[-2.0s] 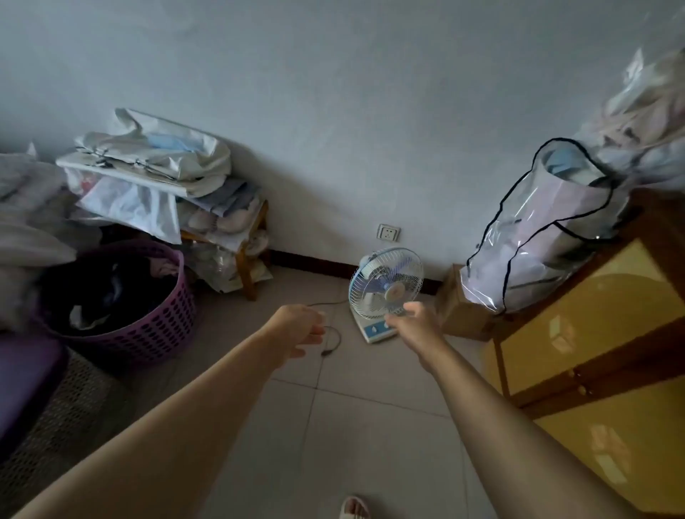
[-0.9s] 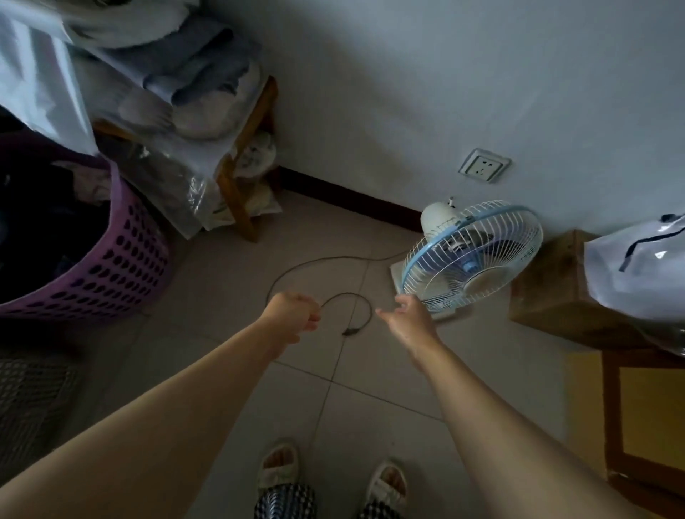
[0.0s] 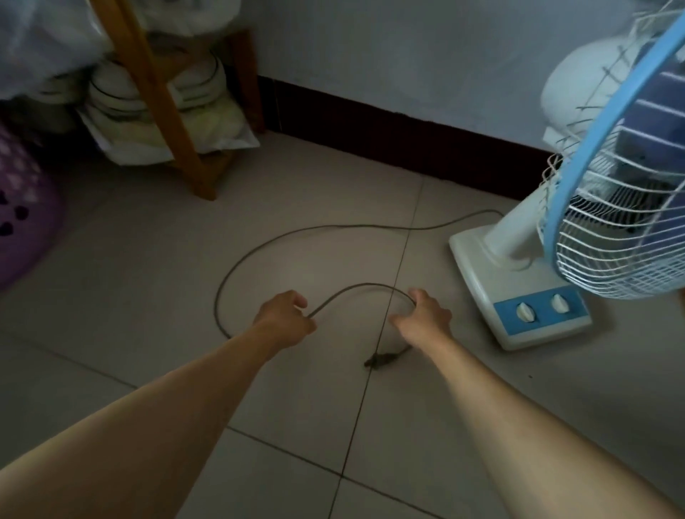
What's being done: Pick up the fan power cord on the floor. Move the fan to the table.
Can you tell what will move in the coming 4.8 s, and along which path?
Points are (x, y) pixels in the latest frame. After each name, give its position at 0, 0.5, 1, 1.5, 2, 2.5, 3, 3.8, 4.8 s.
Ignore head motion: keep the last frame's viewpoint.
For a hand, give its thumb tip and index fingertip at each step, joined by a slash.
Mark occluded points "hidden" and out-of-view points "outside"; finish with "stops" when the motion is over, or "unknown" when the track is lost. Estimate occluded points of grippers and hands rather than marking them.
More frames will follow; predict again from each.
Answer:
white and blue desk fan: (589, 198) (589, 198) (589, 198) (589, 198) (589, 198) (589, 198) (570, 148) (542, 161) (538, 168)
gray power cord with plug: (241, 262) (331, 283) (324, 245) (356, 244) (380, 255) (447, 278) (441, 275) (413, 263) (411, 264)
left hand: (317, 323)/(307, 307) (313, 300)/(325, 305) (264, 275)/(263, 291) (340, 230)/(360, 245) (399, 218)/(398, 256) (471, 279)/(482, 264) (475, 279)/(469, 261) (449, 273)/(450, 260) (471, 272)/(436, 278)
right hand: (390, 311)/(410, 289) (392, 286)/(396, 301) (469, 256)/(453, 272) (460, 222)/(445, 242) (475, 224)/(459, 236) (544, 308)/(560, 301) (549, 305)/(586, 295) (519, 286)/(544, 311) (516, 283)/(534, 293)

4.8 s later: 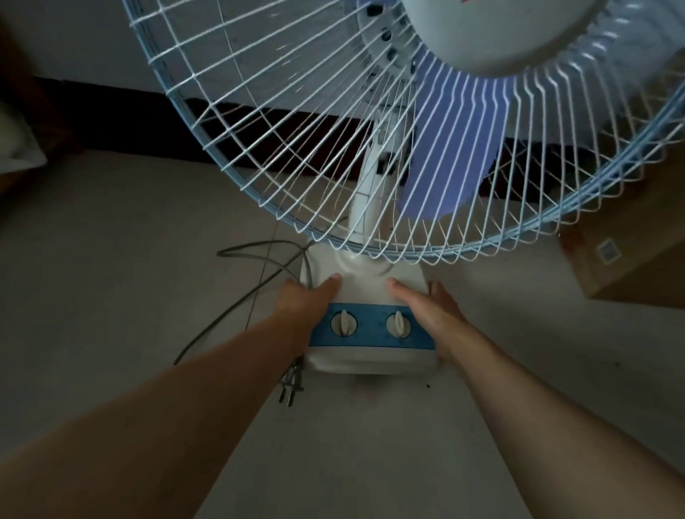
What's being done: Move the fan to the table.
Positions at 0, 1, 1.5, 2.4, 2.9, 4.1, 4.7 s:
white and blue desk fan: (385, 139) outside hidden hidden hidden hidden hidden
gray power cord with plug: (268, 278) (188, 148) hidden hidden hidden hidden hidden
left hand: (337, 272)/(309, 289) (317, 139)/(263, 186) unknown
right hand: (388, 276)/(422, 282) (437, 147)/(453, 199) unknown

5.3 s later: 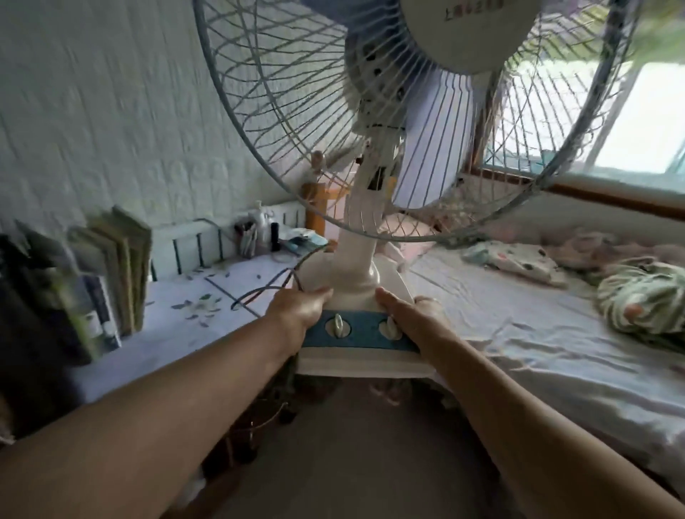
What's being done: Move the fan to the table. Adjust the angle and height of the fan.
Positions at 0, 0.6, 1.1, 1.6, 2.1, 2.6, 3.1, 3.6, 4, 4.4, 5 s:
white and blue desk fan: (382, 144) (283, 152) (268, 177) (269, 218) (269, 228) (270, 229) (277, 222) (278, 225) (277, 217) stops
gray power cord with plug: (268, 289) (214, 232) (232, 235) (244, 269) (247, 277) (250, 276) (258, 275) (258, 272) (244, 261) (214, 269) (243, 267)
left hand: (335, 284)/(314, 299) (257, 242)/(245, 260) (255, 246)/(240, 264) (262, 274)/(248, 291) (263, 283)/(252, 297) (269, 284)/(261, 294) (279, 280)/(275, 287) (262, 289)/(263, 296) (238, 274)/(233, 284) (220, 285)/(214, 289) (242, 284)/(236, 261)
right hand: (374, 287)/(391, 310) (290, 243)/(304, 260) (279, 245)/(291, 256) (283, 271)/(294, 280) (283, 277)/(297, 287) (285, 277)/(299, 284) (289, 270)/(304, 274) (293, 279)/(308, 272) (278, 283)/(293, 273) (257, 293)/(276, 281) (262, 294)/(280, 275)

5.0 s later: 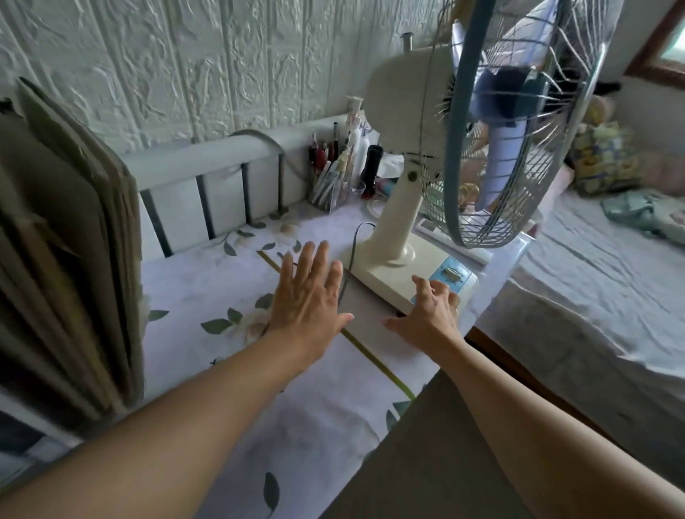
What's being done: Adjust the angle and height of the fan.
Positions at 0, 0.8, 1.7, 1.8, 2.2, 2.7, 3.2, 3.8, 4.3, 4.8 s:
white and blue desk fan: (444, 155) (442, 146) (454, 143) (457, 144) (441, 154) (434, 157) (438, 163) (442, 152) (453, 146) (453, 146)
left hand: (354, 304)/(338, 247) (414, 210)/(404, 184) (427, 233)/(420, 204) (411, 246)/(420, 218) (419, 252)/(418, 218) (411, 262)/(419, 221) (427, 269)/(422, 229) (461, 253)/(435, 228) (465, 257)/(423, 216) (461, 223)/(430, 184)
right hand: (384, 316)/(416, 272) (404, 306)/(402, 265) (448, 298)/(426, 255) (437, 299)/(417, 255) (441, 283)/(414, 253) (429, 301)/(423, 255) (421, 325)/(414, 266) (456, 296)/(425, 265) (480, 300)/(471, 241) (530, 212)/(610, 121)

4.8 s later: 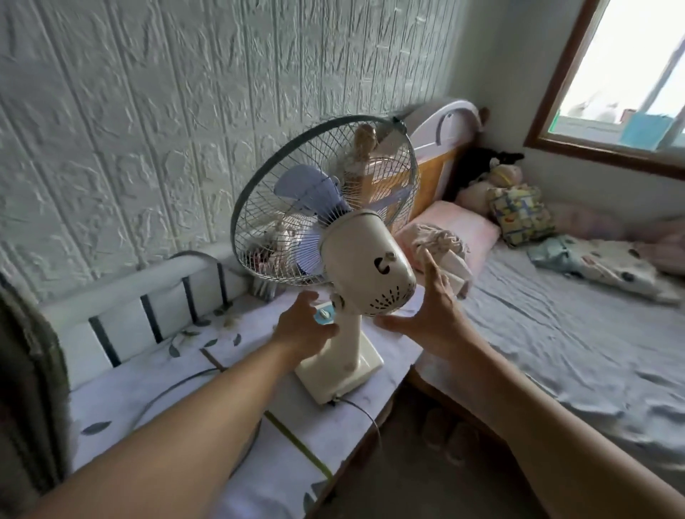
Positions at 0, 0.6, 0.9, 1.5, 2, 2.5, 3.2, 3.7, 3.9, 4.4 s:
left hand: (337, 326)/(318, 294) (334, 292)/(328, 294) (340, 296)/(338, 301) (333, 298)/(339, 309) (336, 299)/(336, 301) (355, 334)/(343, 310) (357, 326)/(345, 302) (357, 325)/(345, 300) (355, 326)/(344, 303) (352, 306)/(338, 301)
right hand: (373, 319)/(423, 247) (348, 288)/(391, 228) (347, 285)/(390, 229) (348, 284)/(389, 228) (346, 284)/(387, 228) (347, 281)/(386, 227) (337, 264)/(370, 227) (330, 260)/(366, 248) (326, 259)/(359, 240) (327, 262)/(361, 248)

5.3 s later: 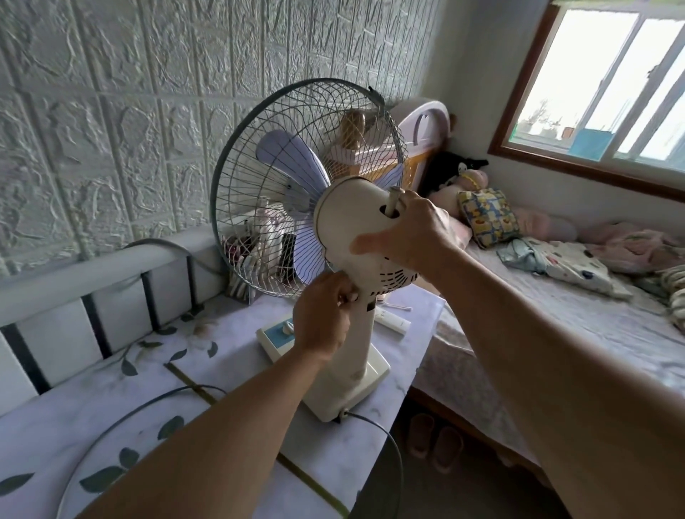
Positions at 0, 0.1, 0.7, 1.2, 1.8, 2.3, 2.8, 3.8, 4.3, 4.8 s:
white and blue desk fan: (337, 230) (337, 229) (337, 229) (335, 229) (336, 228) (334, 230) (331, 230) (340, 238) (340, 238) (321, 239)
left hand: (349, 295)/(349, 299) (358, 292)/(346, 295) (344, 280)/(341, 310) (363, 304)/(349, 300) (350, 305)/(347, 301) (351, 308)/(338, 296) (336, 306)/(331, 288) (356, 309)/(335, 291) (368, 334)/(332, 318) (375, 312)/(338, 305)
right hand: (346, 243)/(388, 216) (345, 243)/(388, 214) (344, 243)/(385, 218) (346, 243)/(384, 218) (346, 243)/(385, 221) (345, 241)/(386, 212) (346, 240)/(381, 208) (395, 299)/(438, 239) (404, 348)/(405, 291) (379, 387)/(355, 343)

